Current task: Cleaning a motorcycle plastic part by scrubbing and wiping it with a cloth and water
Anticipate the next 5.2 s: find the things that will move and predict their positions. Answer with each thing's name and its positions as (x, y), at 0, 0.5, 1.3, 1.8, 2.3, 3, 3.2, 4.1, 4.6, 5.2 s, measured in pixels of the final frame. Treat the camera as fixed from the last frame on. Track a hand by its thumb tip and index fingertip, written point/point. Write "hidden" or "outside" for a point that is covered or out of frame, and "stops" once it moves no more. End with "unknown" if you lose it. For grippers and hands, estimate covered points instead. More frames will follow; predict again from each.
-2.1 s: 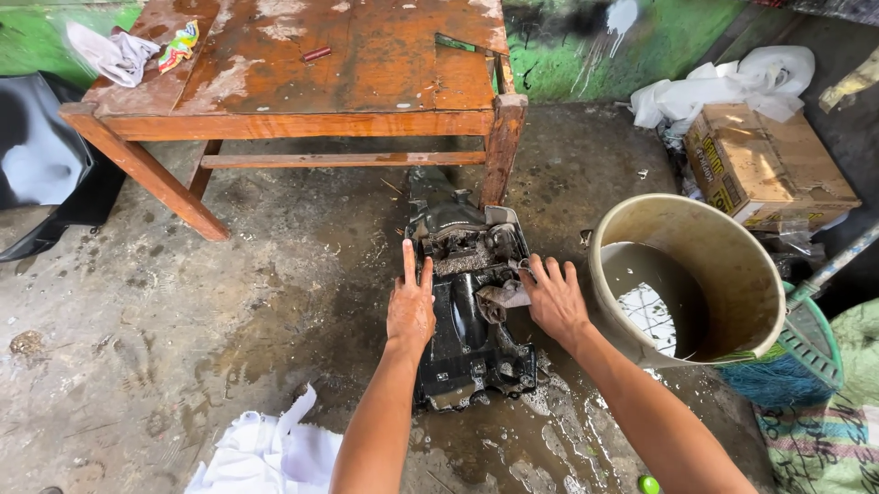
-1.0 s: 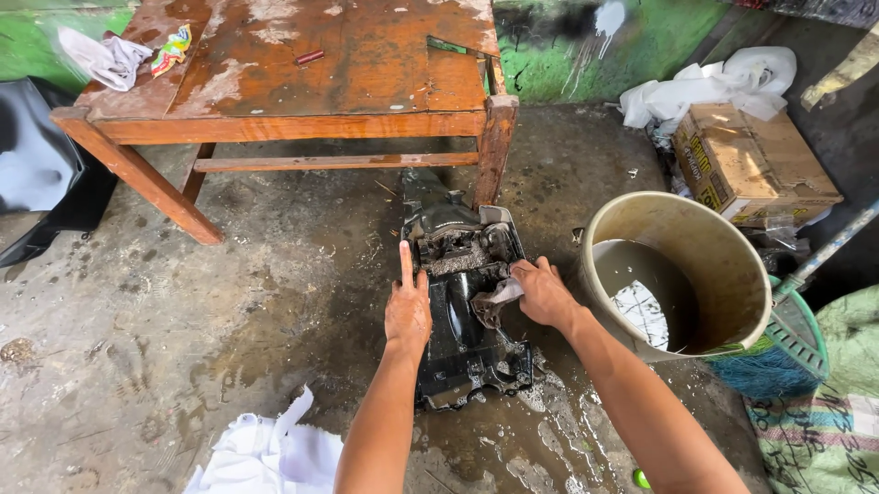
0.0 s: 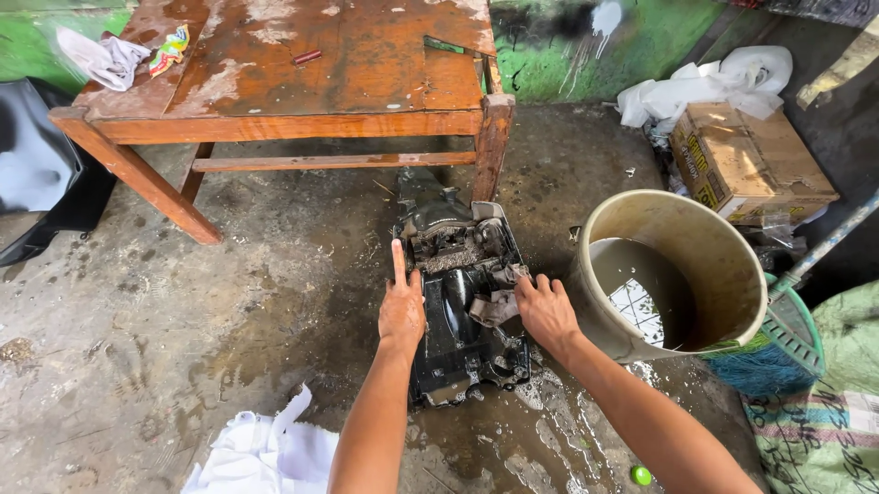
dirty grey cloth: (496, 306) (500, 325) (491, 316) (488, 321) (498, 294) (485, 258) (487, 257) (464, 279) (475, 270) (484, 250)
left hand: (411, 299)/(414, 267) (412, 299)/(411, 269) (409, 297)/(412, 267) (406, 302)/(413, 265) (402, 274)/(388, 248) (404, 281)/(390, 251) stops
right hand: (532, 300)/(524, 291) (540, 328)/(529, 317) (519, 305)/(507, 278) (512, 297)/(502, 277) (512, 290)/(510, 271) (465, 286)/(483, 262) (475, 276)/(482, 263) (466, 275)/(474, 268) (438, 297)/(458, 271) (491, 254)/(482, 249)

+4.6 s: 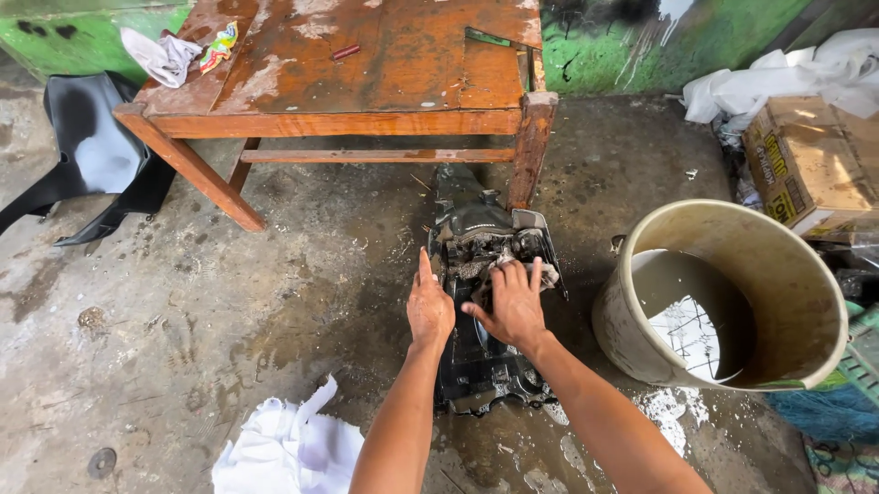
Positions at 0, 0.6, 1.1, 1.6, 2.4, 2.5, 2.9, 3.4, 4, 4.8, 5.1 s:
dirty grey cloth: (514, 272) (523, 252) (530, 268) (504, 264) (507, 270) (504, 269) (470, 273) (520, 260) (504, 261) (470, 277) (483, 272)
right hand: (473, 297)/(496, 271) (531, 257)/(522, 251) (541, 265)/(532, 259) (507, 286)/(517, 268) (527, 281)/(523, 266) (524, 280)/(522, 266) (476, 299)/(472, 284) (533, 266)/(537, 252) (517, 266)/(504, 250) (492, 301)/(479, 279) (496, 280)/(496, 271)

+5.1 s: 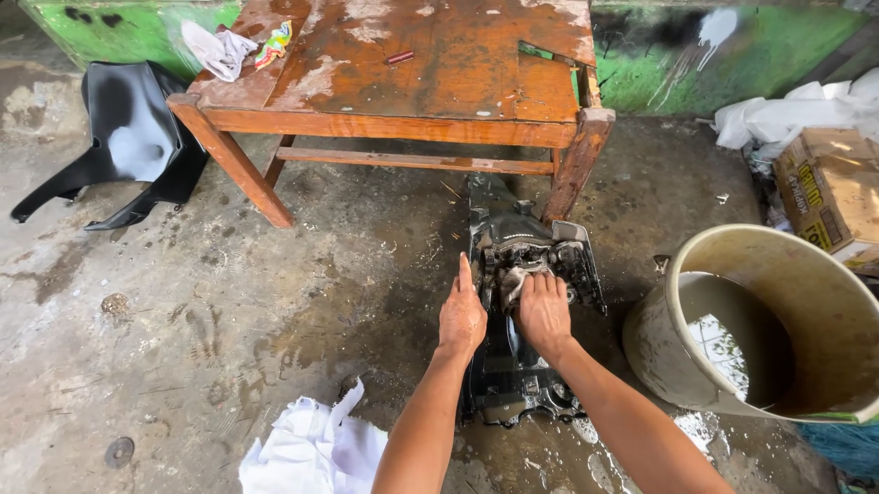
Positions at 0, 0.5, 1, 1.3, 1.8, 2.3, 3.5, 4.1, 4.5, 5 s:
dirty grey cloth: (514, 283) (489, 284) (508, 329) (500, 269) (492, 265) (493, 275) (500, 292) (497, 305) (489, 269) (494, 271)
right hand: (526, 292)/(527, 283) (496, 311)/(498, 273) (508, 335)/(512, 326) (508, 293)/(507, 271) (510, 291)/(508, 244) (500, 302)/(503, 268) (519, 317)/(509, 280) (509, 316)/(503, 292) (505, 293)/(502, 261) (498, 285)/(501, 283)

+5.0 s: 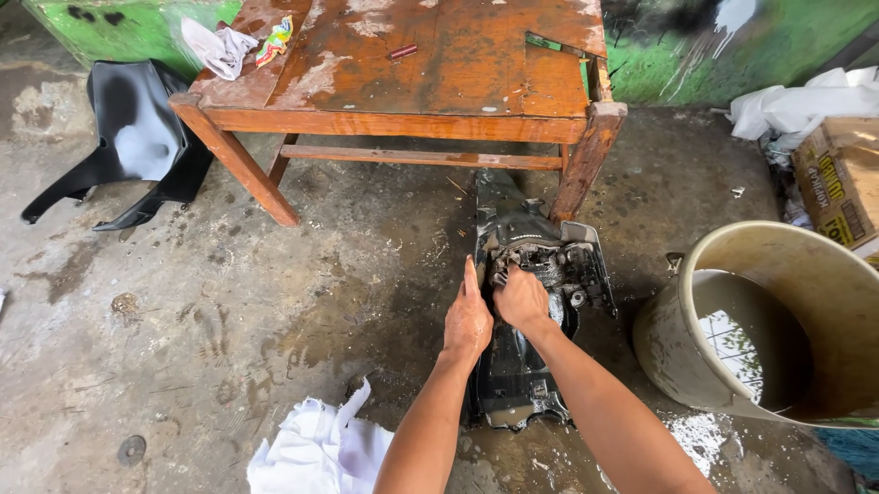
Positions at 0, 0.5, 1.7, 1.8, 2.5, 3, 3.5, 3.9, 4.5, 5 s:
dirty grey cloth: (501, 272) (508, 300) (504, 279) (507, 278) (507, 303) (503, 302) (511, 299) (494, 287) (515, 302) (499, 303)
right hand: (506, 285)/(509, 283) (528, 303)/(518, 278) (516, 291)/(518, 285) (519, 296)/(519, 287) (525, 314)/(510, 276) (516, 300)/(503, 272) (523, 306)/(514, 288) (505, 304)/(499, 295) (521, 310)/(519, 301) (504, 308)/(504, 293)

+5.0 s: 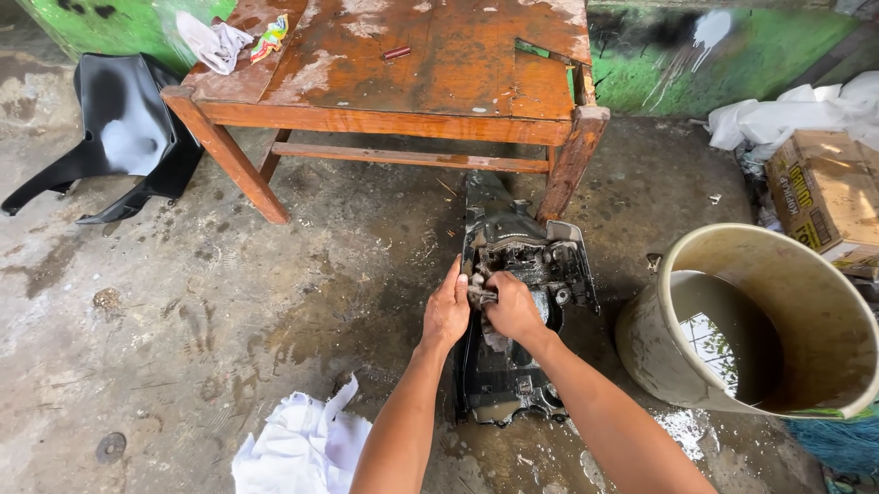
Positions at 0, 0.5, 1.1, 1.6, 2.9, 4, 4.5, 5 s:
dirty grey cloth: (483, 299) (477, 270) (493, 290) (494, 319) (498, 361) stops
right hand: (488, 303)/(488, 289) (490, 295)/(483, 242) (487, 297)/(496, 285) (494, 284)/(505, 279) (475, 274)/(474, 268) (481, 273)/(479, 267) (478, 266)/(475, 255) (480, 278)/(471, 261)

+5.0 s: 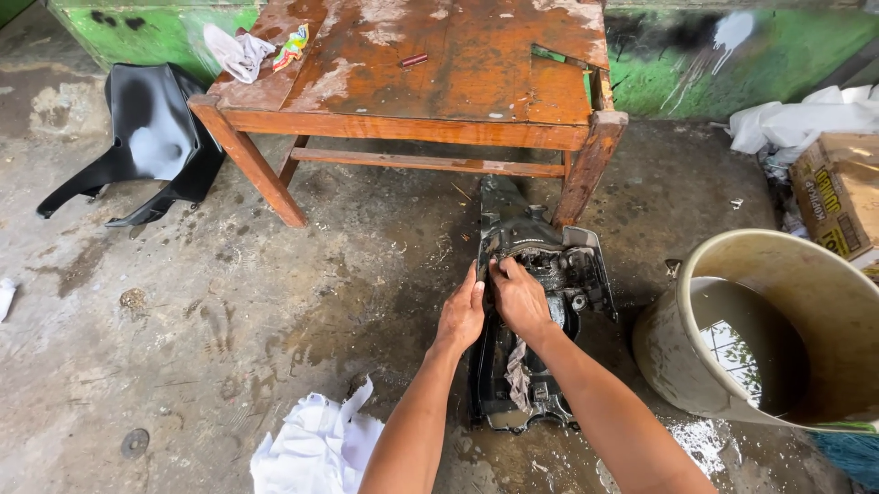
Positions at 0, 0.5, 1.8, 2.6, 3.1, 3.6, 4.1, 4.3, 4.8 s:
dirty grey cloth: (516, 368) (515, 371) (515, 365) (511, 347) (514, 364) (515, 370) (515, 368) (516, 371) (517, 381)
right hand: (497, 282)/(488, 266) (493, 281)/(490, 269) (496, 311)/(488, 293) (513, 297)/(493, 286) (502, 289)/(493, 278) (497, 306)/(492, 304) (497, 294)/(492, 293) (492, 302)/(490, 300) (487, 317)/(485, 312)

